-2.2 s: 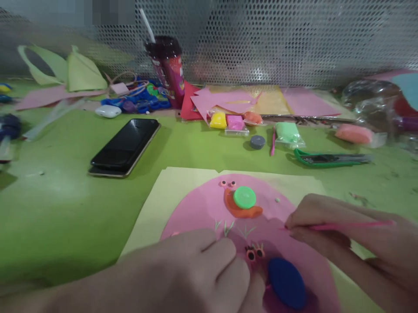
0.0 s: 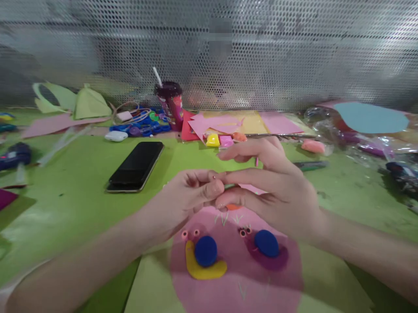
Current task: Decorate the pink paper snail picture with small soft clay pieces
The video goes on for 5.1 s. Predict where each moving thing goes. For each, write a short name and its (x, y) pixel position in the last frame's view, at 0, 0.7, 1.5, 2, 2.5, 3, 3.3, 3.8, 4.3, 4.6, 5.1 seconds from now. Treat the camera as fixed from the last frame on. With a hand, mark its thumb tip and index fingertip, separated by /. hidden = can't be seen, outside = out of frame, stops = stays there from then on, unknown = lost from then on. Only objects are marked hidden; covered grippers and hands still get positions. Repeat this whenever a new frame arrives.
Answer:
pink snail picture on yellow paper: (236, 254) (236, 254) (236, 254) (236, 254) (236, 254) (236, 254) (236, 254) (224, 241) (219, 221) stops
left hand: (229, 182)/(230, 192) (231, 176)/(232, 180) (228, 167)/(225, 185) (228, 167)/(227, 184) (229, 170)/(224, 184) (229, 172)/(224, 184) (213, 168)/(210, 170) (196, 181)/(186, 190) (190, 166)/(192, 168) (225, 184)/(230, 198) (243, 183)/(238, 204)
right hand: (219, 187)/(218, 185) (226, 179)/(221, 184) (236, 168)/(230, 174) (230, 175)/(227, 178) (230, 173)/(227, 178) (232, 173)/(226, 179) (292, 118)/(279, 126) (266, 197)/(264, 199) (247, 198)/(246, 207) (251, 199)/(243, 202) (260, 186)/(246, 189)

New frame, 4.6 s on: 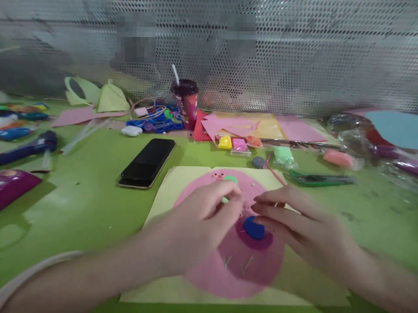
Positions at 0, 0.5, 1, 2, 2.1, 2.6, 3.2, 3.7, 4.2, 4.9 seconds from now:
left hand: (239, 194)/(243, 210) (261, 196)/(253, 219) (262, 212)/(258, 212) (206, 146)/(200, 153) (201, 142)/(198, 148) (201, 142)/(197, 148) (201, 142)/(194, 149) (200, 142)/(195, 147) stops
right hand: (267, 214)/(257, 216) (280, 202)/(264, 204) (269, 208)/(263, 211) (205, 189)/(201, 193) (196, 186)/(187, 192) (199, 185)/(185, 182) (193, 191)/(179, 181) (194, 194)/(182, 183) (198, 194)/(183, 179) (199, 197)/(184, 181)

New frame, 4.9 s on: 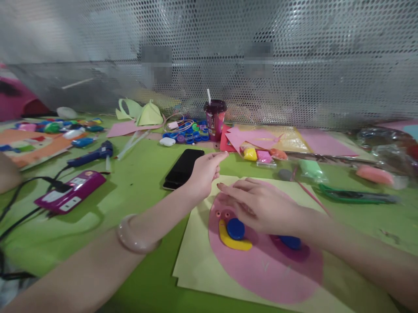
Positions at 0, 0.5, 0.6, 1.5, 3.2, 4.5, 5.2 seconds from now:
small piece of light green clay: hidden hidden hidden hidden (229, 170) hidden (268, 193)
left hand: (229, 153)/(225, 158) (229, 153)/(226, 157) (229, 154)/(226, 157) (231, 154)/(226, 158) (235, 159)/(240, 159) (261, 161)/(265, 173) (266, 159)/(270, 177)
right hand: (232, 204)/(218, 189) (232, 204)/(218, 188) (232, 202)/(218, 185) (233, 202)/(218, 183) (249, 170)/(236, 158) (263, 163)/(250, 168) (264, 163)/(247, 165)

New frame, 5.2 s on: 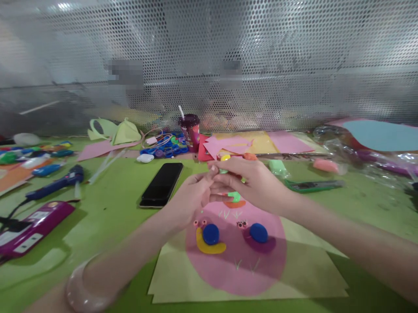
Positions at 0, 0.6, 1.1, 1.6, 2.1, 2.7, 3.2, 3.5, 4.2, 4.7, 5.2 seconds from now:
bag of light green clay: (278, 167) (278, 167) (270, 163) (266, 160) (243, 186) (239, 187) (246, 191) (254, 188) (246, 215) (244, 210) (248, 214)
left hand: (225, 166)/(233, 180) (207, 166)/(214, 169) (217, 175)/(224, 182) (229, 184)/(238, 194) (247, 200)/(254, 202) (245, 203)/(244, 214) (249, 212)/(245, 224) (249, 218)/(240, 232) (251, 231)/(251, 196) (248, 218)/(243, 195) (249, 224)/(251, 197)
right hand: (225, 169)/(211, 173) (280, 175)/(279, 167) (277, 172)/(275, 163) (274, 170)/(274, 162) (262, 201)/(255, 200) (255, 209)/(251, 213) (259, 213)/(260, 220) (268, 210)/(274, 227) (274, 212)/(274, 229) (271, 203)/(261, 210) (265, 208)/(261, 214)

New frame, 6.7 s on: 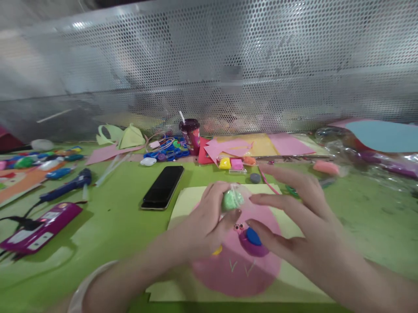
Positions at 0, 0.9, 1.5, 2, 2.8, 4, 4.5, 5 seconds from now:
bag of light green clay: (232, 199) (231, 201) (232, 219) (235, 217) (237, 219) hidden hidden hidden
bag of yellow clay: (225, 163) (225, 163) (225, 163) (225, 163) (225, 163) (225, 163) (225, 170) (225, 178)
left hand: (240, 213)/(241, 196) (237, 199)/(235, 194) (234, 194)/(235, 206) (237, 202)/(239, 209) (259, 220)/(249, 223) (219, 165)/(219, 161) unknown
right hand: (257, 211)/(250, 208) (249, 206)/(254, 216) (252, 214)/(254, 223) (250, 207)/(245, 213) (256, 205)/(251, 220) unknown

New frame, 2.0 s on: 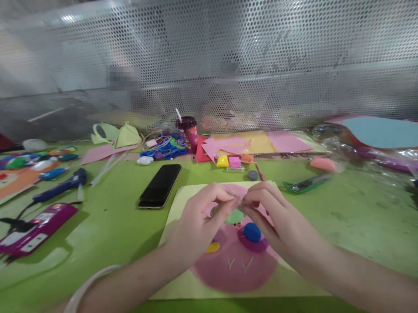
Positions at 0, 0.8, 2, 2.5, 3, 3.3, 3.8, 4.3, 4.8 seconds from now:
bag of light green clay: (232, 214) (234, 216) hidden hidden hidden (278, 163) (276, 163) (279, 164) (277, 161)
bag of yellow clay: (222, 161) (222, 161) (222, 161) (222, 167) (222, 176) (218, 183) (216, 188) (219, 203) (219, 193)
left hand: (234, 199)/(236, 206) (256, 217)/(247, 220) (216, 162)/(216, 159) unknown
right hand: (247, 204)/(242, 210) (253, 202)/(248, 216) unknown

